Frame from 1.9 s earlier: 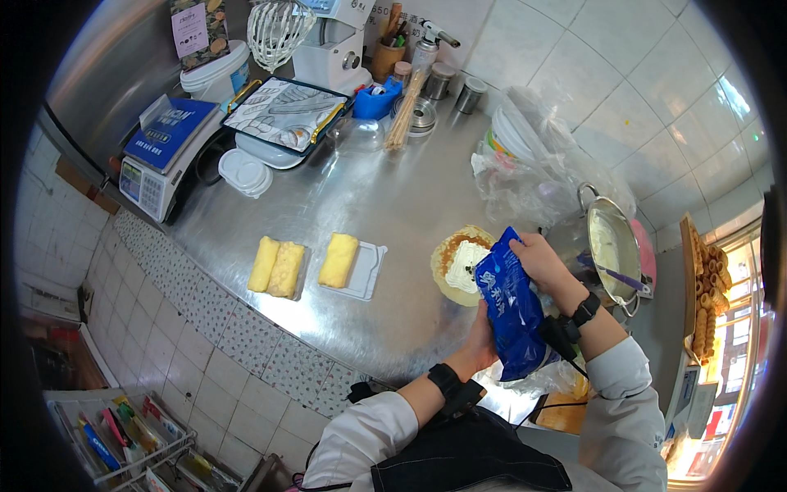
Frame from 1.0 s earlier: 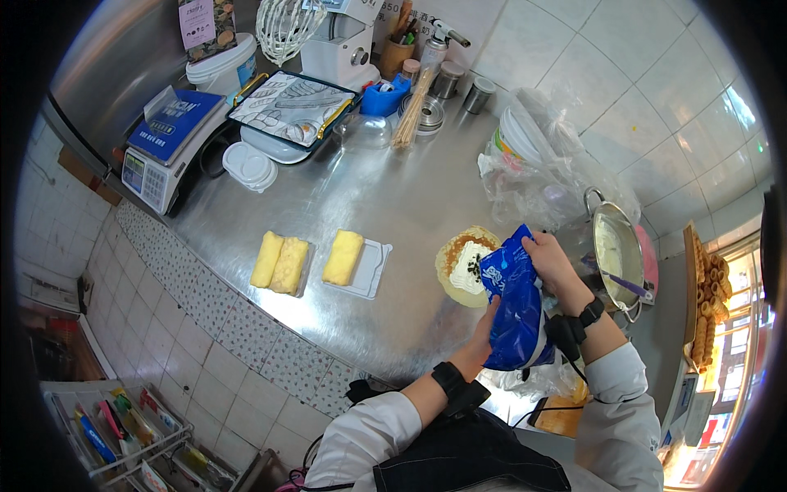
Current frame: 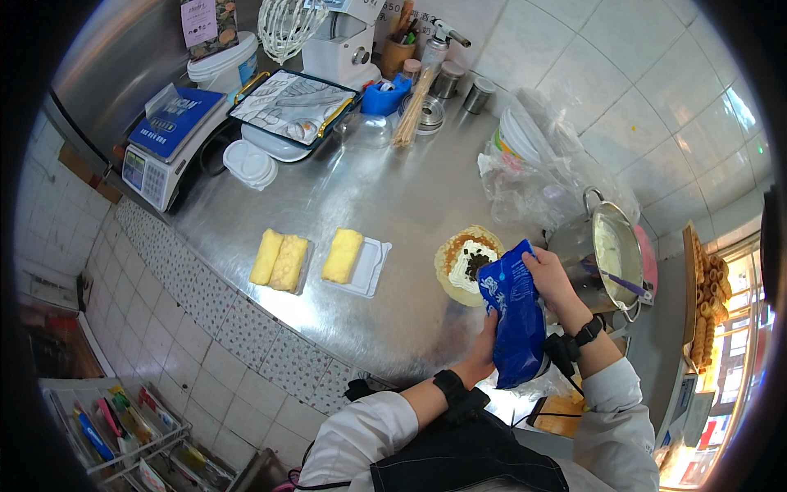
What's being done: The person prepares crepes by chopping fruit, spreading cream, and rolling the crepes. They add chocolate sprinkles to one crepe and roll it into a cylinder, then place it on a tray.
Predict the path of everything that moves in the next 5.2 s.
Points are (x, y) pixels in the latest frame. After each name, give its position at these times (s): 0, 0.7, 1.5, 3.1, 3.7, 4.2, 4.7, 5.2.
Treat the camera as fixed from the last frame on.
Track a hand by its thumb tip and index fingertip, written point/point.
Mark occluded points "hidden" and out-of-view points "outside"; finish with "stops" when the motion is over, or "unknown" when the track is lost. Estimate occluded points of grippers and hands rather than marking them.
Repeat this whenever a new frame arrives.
blue bag of cookie crumbs: (515, 314) (524, 323) (554, 246) (529, 165) stops
left hand: (495, 307)/(515, 310) (501, 312)/(501, 299) (447, 316)/(440, 276) (384, 329)/(388, 342) (416, 342)/(417, 348) (484, 400)/(485, 378) (480, 385)/(471, 384) (477, 407)/(470, 398)
right hand: (521, 254)/(512, 263) (558, 287)/(546, 285) (609, 222)/(599, 215) (523, 411)/(523, 399) (586, 382)/(587, 384) (532, 404)/(523, 385) (519, 343)/(492, 324) (554, 375)/(577, 341)

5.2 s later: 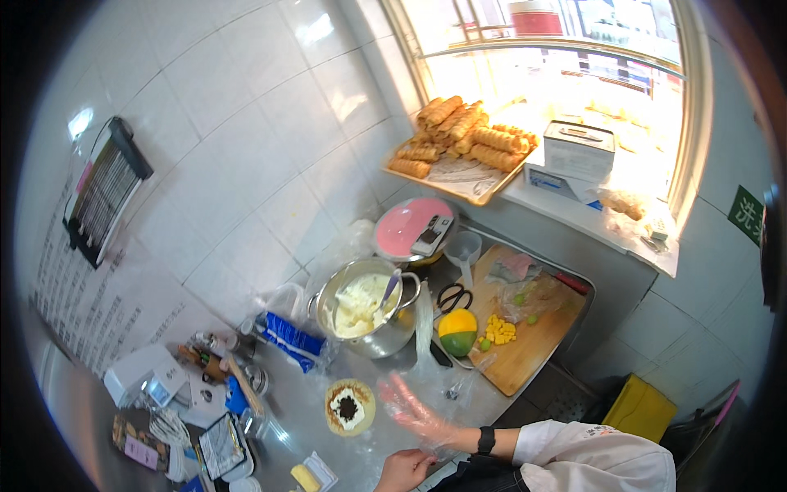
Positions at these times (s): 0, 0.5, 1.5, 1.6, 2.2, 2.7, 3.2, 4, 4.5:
left hand: (431, 458)/(428, 457) (409, 438)/(419, 432) (367, 425)/(370, 412) (356, 431)/(364, 411) (336, 443)/(354, 412) (395, 394)/(420, 374) (424, 377)/(440, 363) (398, 417)/(406, 385) (356, 430)/(364, 410)
right hand: (394, 417)/(394, 376) (433, 412)/(435, 404) (383, 448)/(378, 445) (380, 454)/(374, 451) (412, 400)/(408, 396) (458, 334)/(460, 335) (467, 328)/(468, 328) (427, 384)/(429, 356) (409, 373)/(402, 360)

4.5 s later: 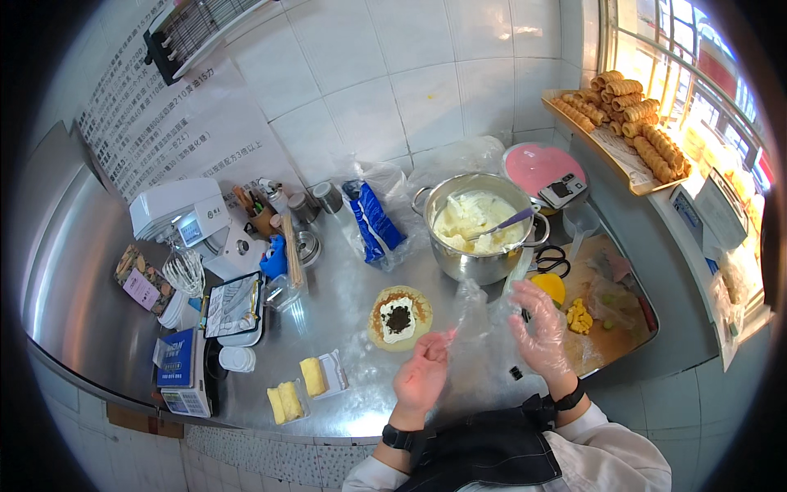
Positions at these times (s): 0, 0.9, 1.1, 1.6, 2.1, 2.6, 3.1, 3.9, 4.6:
left hand: (416, 355)/(435, 336) (413, 353)/(419, 353) (408, 357)/(414, 360) (414, 356)/(423, 358) (397, 348)/(412, 333) (395, 352)/(410, 329) (378, 361)/(395, 322) (377, 372)/(368, 364) (384, 390)/(390, 385)
right hand: (511, 320)/(514, 303) (427, 356)/(435, 342) (424, 356)/(426, 349) (432, 373)/(434, 365) (427, 378)/(426, 366) (421, 391)/(415, 386) (418, 400)/(417, 400) (407, 301)/(405, 303) (390, 286)/(388, 282)

